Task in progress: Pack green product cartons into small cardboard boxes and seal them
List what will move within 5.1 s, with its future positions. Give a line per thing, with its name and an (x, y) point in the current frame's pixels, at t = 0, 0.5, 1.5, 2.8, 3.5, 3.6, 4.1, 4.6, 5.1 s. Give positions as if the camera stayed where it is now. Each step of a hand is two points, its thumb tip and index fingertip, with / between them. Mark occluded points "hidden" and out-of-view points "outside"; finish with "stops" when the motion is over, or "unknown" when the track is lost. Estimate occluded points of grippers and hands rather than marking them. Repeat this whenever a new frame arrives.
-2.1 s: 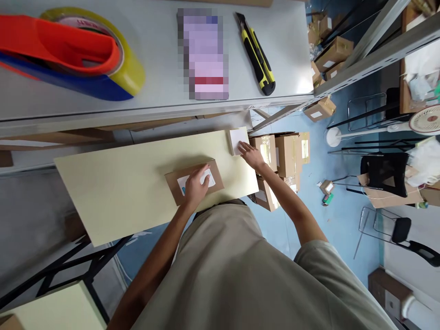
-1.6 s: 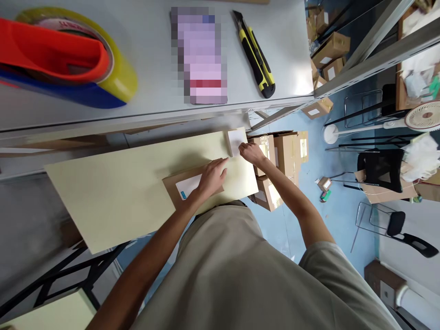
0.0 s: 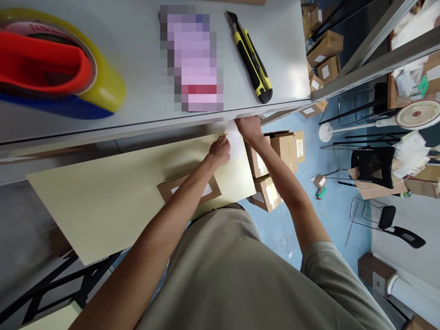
white adhesive label: (234, 139) (221, 156) (200, 307) outside (192, 289) (198, 277) (183, 257) (182, 247) (179, 254)
right hand: (239, 116)/(238, 115) (230, 159)/(227, 158) (208, 250)/(217, 232) outside (204, 256)/(210, 249) (205, 254)/(211, 247) (196, 239)/(197, 239) (184, 248)/(182, 246) (200, 224)/(201, 223)

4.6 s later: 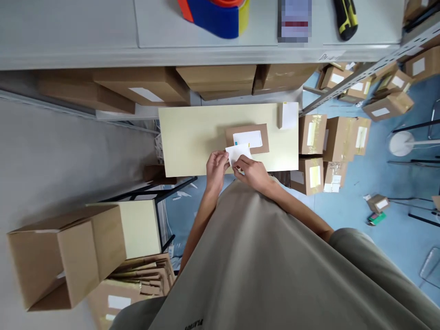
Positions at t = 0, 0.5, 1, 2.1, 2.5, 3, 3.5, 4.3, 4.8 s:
white adhesive label: (239, 154) (233, 159) (239, 159) (244, 140) stops
left hand: (227, 152)/(223, 156) (222, 160)/(217, 161) (229, 161)/(224, 159) (235, 143)/(234, 145) unknown
right hand: (235, 166)/(233, 168) (251, 153)/(250, 155) (253, 158)/(254, 162) (260, 137)/(260, 141) (260, 136)/(259, 140) (259, 133)/(259, 135) (241, 155)/(249, 133) (235, 170)/(233, 147) (228, 155)/(229, 137)

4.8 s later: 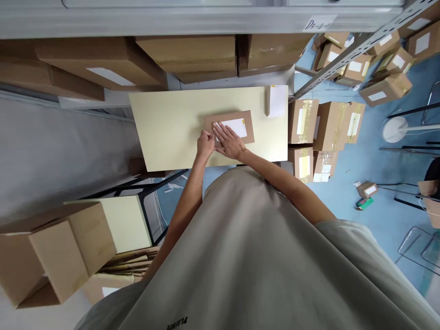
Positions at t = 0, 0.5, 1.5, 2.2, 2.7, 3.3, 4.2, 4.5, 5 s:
small brown cardboard box: (230, 128) (230, 128) (249, 163) (331, 182) (362, 173) (354, 164) hidden hidden hidden
white adhesive label: (230, 129) (230, 131) (254, 151) (338, 174) hidden hidden hidden hidden hidden
left hand: (212, 135)/(212, 136) (201, 139)/(203, 142) (229, 159)/(226, 155) (315, 179)/(319, 167) (359, 165)/(367, 156) (317, 161)/(314, 158) (163, 308)/(157, 305) (189, 317)/(188, 315) (186, 327)/(188, 317)
right hand: (210, 147)/(211, 126) (244, 146)/(255, 130) (273, 172)/(267, 177) (345, 195)/(331, 193) (359, 185)/(357, 187) (349, 170)/(348, 171) (148, 289)/(149, 269) (160, 320)/(162, 304) (189, 327)/(190, 320)

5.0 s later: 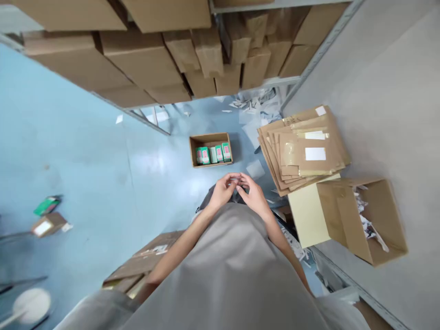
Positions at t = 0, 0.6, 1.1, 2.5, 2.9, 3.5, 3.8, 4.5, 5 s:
green product carton: (205, 155) (205, 155) (205, 155) (189, 152) (206, 164) (268, 234) (270, 289) outside outside
left hand: (238, 181)/(239, 176) (177, 150)/(194, 151) (187, 141)/(195, 151) (196, 152)/(195, 157) (212, 164)/(208, 167) (272, 233)/(268, 227) (293, 276)/(292, 263) outside outside
right hand: (235, 186)/(236, 173) (172, 166)/(175, 158) (181, 150)/(183, 152) (192, 159)/(191, 156) (204, 169)/(206, 166) (257, 250)/(261, 250) (257, 307)/(256, 297) outside outside

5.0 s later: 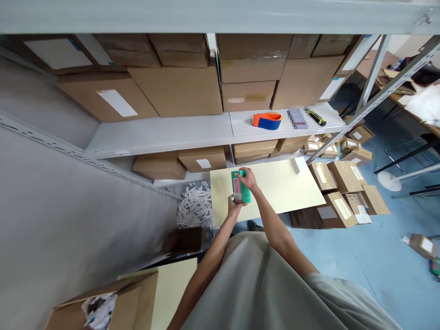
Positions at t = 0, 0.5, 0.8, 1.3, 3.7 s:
green product carton: (241, 187) (242, 178) (246, 178) (248, 173) (248, 179)
left hand: (246, 203)/(236, 195) (237, 191)/(234, 194) (242, 192)/(237, 191) (240, 186)/(239, 188) unknown
right hand: (235, 174)/(238, 169) (238, 164)/(239, 164) (243, 163)/(242, 164) (245, 158)/(245, 160) (243, 164)/(242, 167)

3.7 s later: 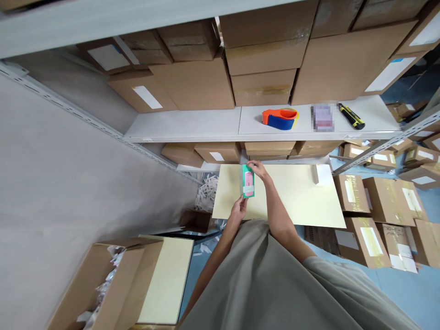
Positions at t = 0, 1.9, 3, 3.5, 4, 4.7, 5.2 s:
green product carton: (248, 181) (239, 189) (241, 198) (227, 179) stops
right hand: (247, 164)/(246, 166) (242, 200)/(236, 190) (245, 189)/(249, 189) unknown

